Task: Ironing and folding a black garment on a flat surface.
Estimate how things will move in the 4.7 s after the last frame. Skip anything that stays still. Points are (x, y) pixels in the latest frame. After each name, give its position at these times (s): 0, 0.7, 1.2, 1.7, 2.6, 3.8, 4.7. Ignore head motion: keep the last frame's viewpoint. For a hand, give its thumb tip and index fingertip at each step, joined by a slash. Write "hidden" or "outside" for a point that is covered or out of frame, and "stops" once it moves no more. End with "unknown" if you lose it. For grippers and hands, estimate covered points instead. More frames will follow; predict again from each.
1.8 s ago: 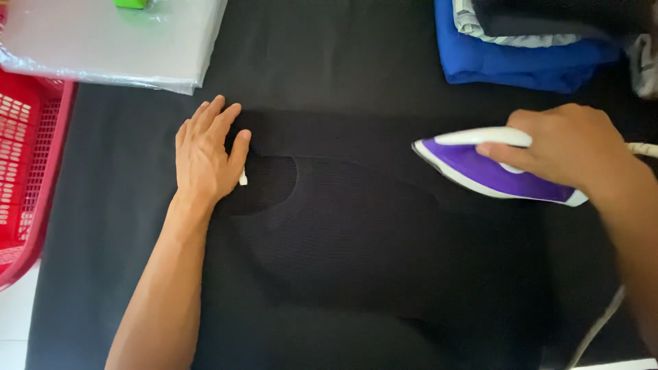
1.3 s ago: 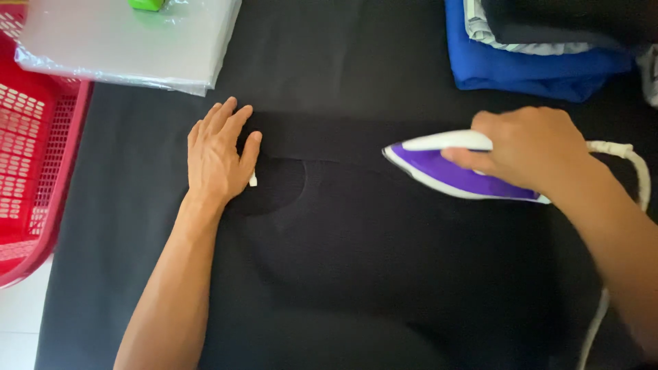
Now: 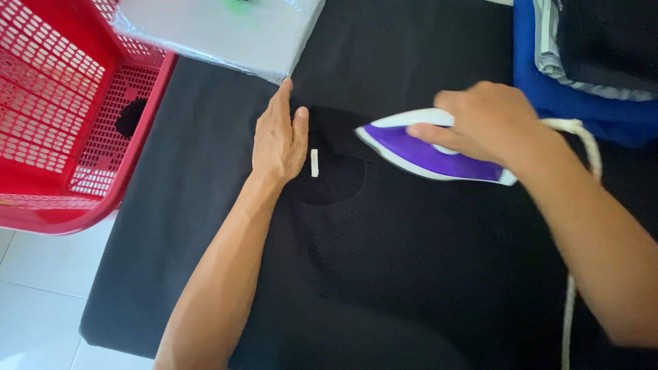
purple and white iron: (437, 150) (375, 114) (429, 162) (597, 241) (568, 194) (618, 264) outside
left hand: (301, 107)/(285, 80) (302, 104)/(288, 78) (313, 109)/(300, 79) (335, 131)/(325, 96) (333, 131)/(322, 97) (333, 130)/(324, 97) (325, 129)/(316, 102)
right hand: (411, 133)/(446, 123) (343, 91)/(384, 84) (405, 142)/(441, 137) (577, 223)/(616, 227) (551, 171)/(597, 172) (592, 242)/(645, 251) outside

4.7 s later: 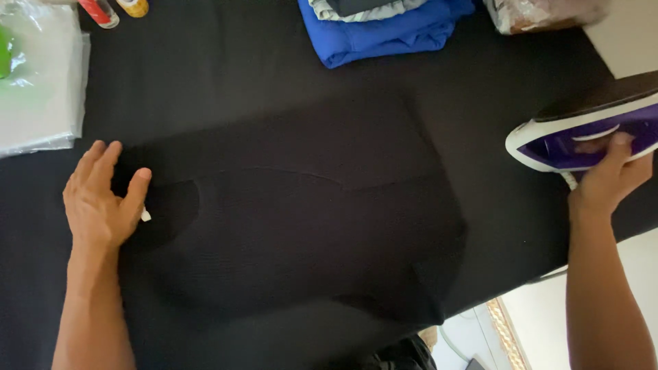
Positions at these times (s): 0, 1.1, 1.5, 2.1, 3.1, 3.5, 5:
purple and white iron: (588, 136) (493, 149) stops
black garment: (298, 211) (302, 211) (289, 178) (280, 173) (288, 173) (278, 181) (283, 189)
left hand: (141, 174)/(114, 154) (154, 315)/(152, 300) (152, 224)/(144, 214) (163, 228)/(149, 217) (316, 161)/(296, 143) (357, 200)/(345, 176) (398, 103)/(380, 89)
right hand: (620, 142)/(613, 135) (490, 247)/(492, 230) (406, 104)/(417, 82) (387, 94)/(393, 74) (428, 171)/(450, 153) (421, 170)/(444, 151) (426, 191)/(431, 179)

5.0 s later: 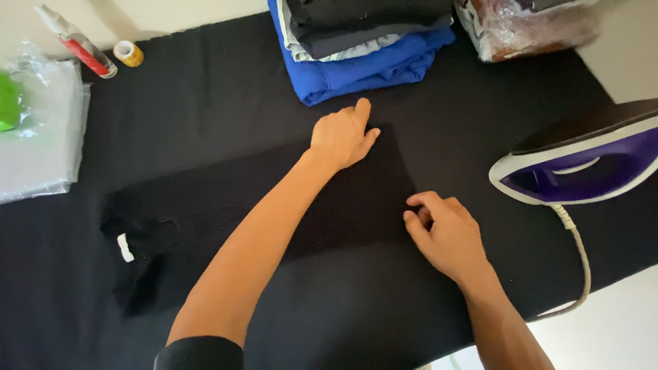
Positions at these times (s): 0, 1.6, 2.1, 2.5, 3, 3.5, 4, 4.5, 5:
purple and white iron: (578, 168) (489, 150) (183, 262) (47, 308) (171, 274) (118, 285) (154, 286) (156, 269) outside
black garment: (267, 216) (281, 208) stops
left hand: (378, 129)/(360, 116) (156, 218)/(135, 207) (135, 272)/(82, 260) (84, 283)/(34, 277) (83, 296)/(82, 312) (123, 306)/(114, 318) (70, 303)/(60, 310) (58, 301)/(43, 311) (35, 306)/(32, 313)
right hand: (405, 218)/(411, 205) (474, 174)/(488, 172) (241, 256)/(272, 222) (130, 278)/(179, 242) (222, 245)/(265, 225) (179, 243)/(220, 218) (219, 257)/(259, 234) (222, 237)/(251, 216) (129, 346)/(176, 302)

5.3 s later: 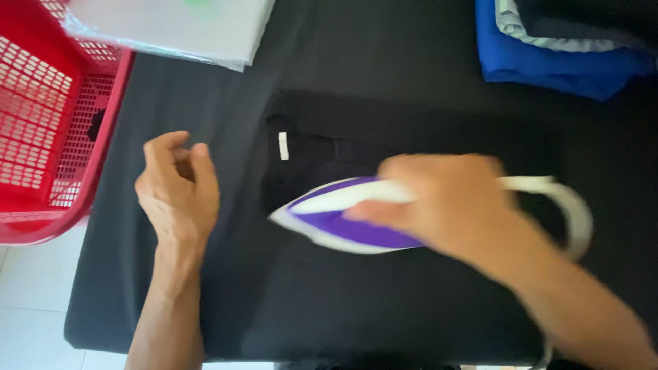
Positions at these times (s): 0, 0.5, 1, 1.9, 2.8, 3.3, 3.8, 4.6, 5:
purple and white iron: (372, 214) (590, 187) (605, 177) (651, 137) outside outside outside stops
black garment: (416, 170) (416, 170) (416, 170) (416, 170) (416, 170) (416, 170) (416, 170) (435, 156) (364, 158)
left hand: (200, 145)/(186, 139) (402, 210)/(405, 201) (374, 234)/(368, 234) (420, 223)/(420, 170) (418, 224)/(419, 171) (412, 219)/(417, 167) (441, 216)/(440, 159) (484, 117)/(453, 86) (345, 109)/(376, 111)
right hand: (358, 221)/(397, 200) (557, 157)/(608, 170) (550, 154)/(603, 173) (560, 109)/(613, 117) outside outside outside (562, 159)/(591, 147) (443, 132)/(422, 118)

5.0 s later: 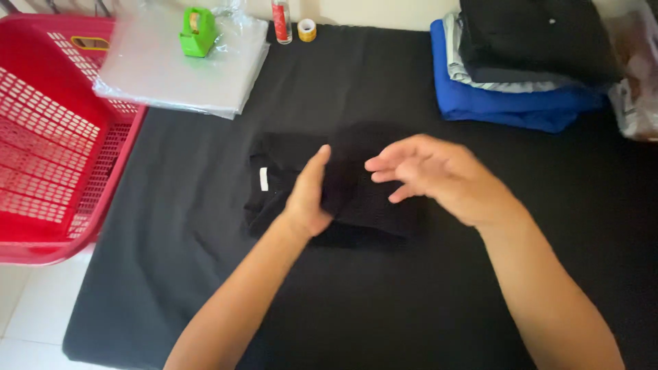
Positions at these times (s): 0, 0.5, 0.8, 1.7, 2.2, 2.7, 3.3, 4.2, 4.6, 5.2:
black garment: (344, 190) (324, 189) (314, 190) (322, 181) (425, 204) (417, 202) (422, 206) (429, 202) (430, 203) (425, 217)
left hand: (328, 149)/(356, 151) (329, 183)/(328, 165) (269, 194)/(263, 170) (274, 140)/(255, 123) (356, 145)/(342, 128) (367, 154)/(356, 144) (387, 182)/(372, 156) (381, 146)/(366, 145) (367, 136)/(361, 134) (368, 131)/(366, 132)
right hand: (405, 168)/(390, 157) (444, 143)/(434, 145) (409, 159)/(407, 163) (375, 176)/(392, 163) (475, 202)/(504, 181) (447, 213)/(470, 186) (437, 231)/(463, 197) (375, 269)/(376, 256) (373, 274)/(375, 259) (448, 179)/(465, 152)

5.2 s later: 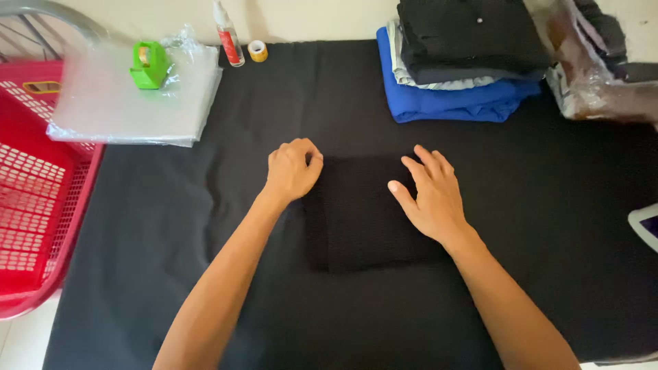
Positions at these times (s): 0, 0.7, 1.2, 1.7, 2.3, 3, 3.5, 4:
purple and white iron: (648, 226) (648, 226) (648, 226) (477, 212) (396, 205) (386, 192) (386, 199) (381, 189)
left hand: (315, 152)/(315, 153) (354, 265)/(335, 204) (341, 238)/(322, 190) (343, 224)/(328, 178) (351, 246)/(318, 180) (317, 211)/(288, 177) (321, 177)/(319, 180) (313, 178)/(310, 183)
right hand: (393, 186)/(406, 160) (400, 200)/(413, 168) outside unknown

